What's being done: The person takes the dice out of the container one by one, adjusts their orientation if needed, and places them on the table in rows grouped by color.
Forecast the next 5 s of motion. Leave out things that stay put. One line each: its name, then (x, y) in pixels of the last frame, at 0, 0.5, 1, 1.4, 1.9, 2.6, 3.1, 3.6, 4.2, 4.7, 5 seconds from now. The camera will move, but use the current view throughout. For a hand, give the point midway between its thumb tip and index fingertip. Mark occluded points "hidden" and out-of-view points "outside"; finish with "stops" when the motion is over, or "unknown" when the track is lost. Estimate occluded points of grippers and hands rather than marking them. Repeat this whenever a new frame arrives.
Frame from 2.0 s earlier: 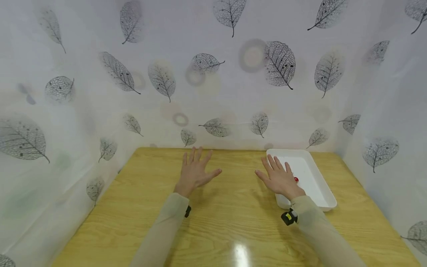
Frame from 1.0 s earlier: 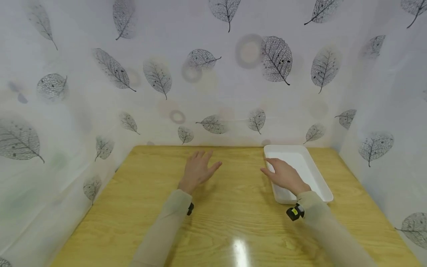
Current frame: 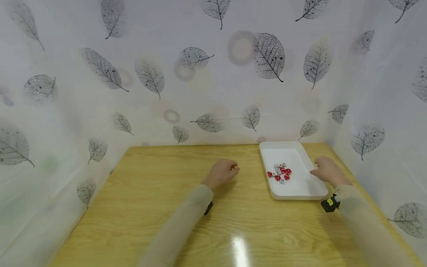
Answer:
small white die: (282, 182) (282, 182) (282, 182) (282, 182) hidden hidden (281, 174) (269, 170) (252, 167) (250, 171) (249, 170)
left hand: (238, 170) (257, 171) (273, 176) (282, 180) (281, 183) (281, 185) (282, 179) (271, 171) (255, 169) (251, 173) (251, 173)
right hand: (314, 169) (317, 173) (318, 175) stops

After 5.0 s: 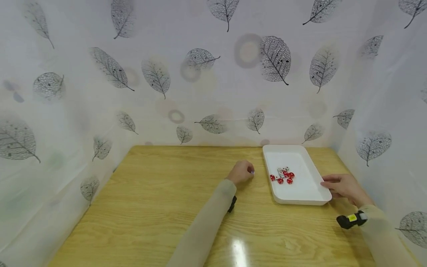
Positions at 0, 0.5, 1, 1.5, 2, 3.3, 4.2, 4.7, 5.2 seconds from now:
small white die: hidden hidden hidden hidden hidden hidden hidden (279, 173) (270, 169)
left hand: (254, 175) (253, 172) (253, 171) (251, 171) (254, 167) (278, 177) (279, 177) (279, 176) (273, 171)

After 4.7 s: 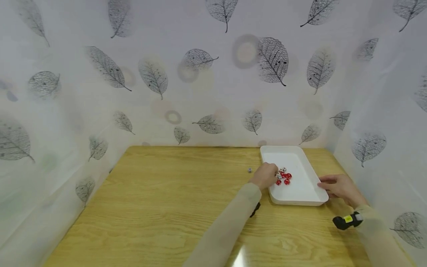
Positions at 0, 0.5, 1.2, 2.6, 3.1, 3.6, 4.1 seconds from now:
small white die: (276, 174) (268, 170) (253, 169) (237, 169) stops
left hand: (276, 177) (270, 172) (255, 171) (238, 171) stops

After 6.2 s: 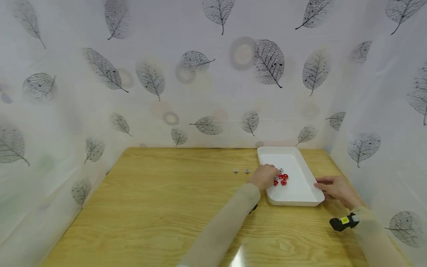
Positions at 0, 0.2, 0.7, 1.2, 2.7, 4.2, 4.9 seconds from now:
small white die: hidden hidden hidden hidden (266, 170) (224, 168) (225, 170)
left hand: (277, 177) (277, 177) (277, 179) (277, 180) (267, 172) (225, 171) (225, 172)

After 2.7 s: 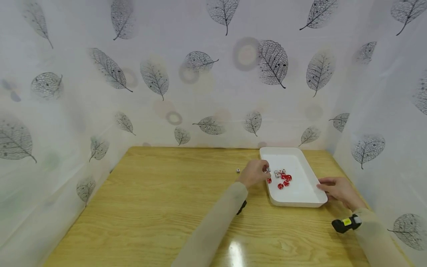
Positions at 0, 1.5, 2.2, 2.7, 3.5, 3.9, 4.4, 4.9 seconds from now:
small white die: (268, 170) (227, 168) (227, 170) (227, 170) hidden hidden hidden (227, 170)
left hand: (269, 173) (227, 171) (227, 172) (227, 172) (231, 168) (238, 170) (253, 174) (264, 175)

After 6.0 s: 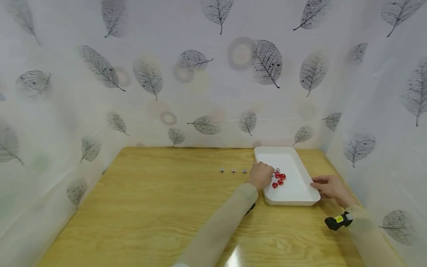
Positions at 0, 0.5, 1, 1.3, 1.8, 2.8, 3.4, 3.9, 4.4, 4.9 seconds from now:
small white die: (273, 175) (273, 175) (273, 174) (273, 174) (268, 173) (250, 168) (229, 164) (214, 165) (211, 169) (211, 169)
left hand: (271, 176) (272, 177) (273, 179) (273, 176) (272, 175) (252, 170) (230, 166) (215, 165) (212, 170) (212, 171)

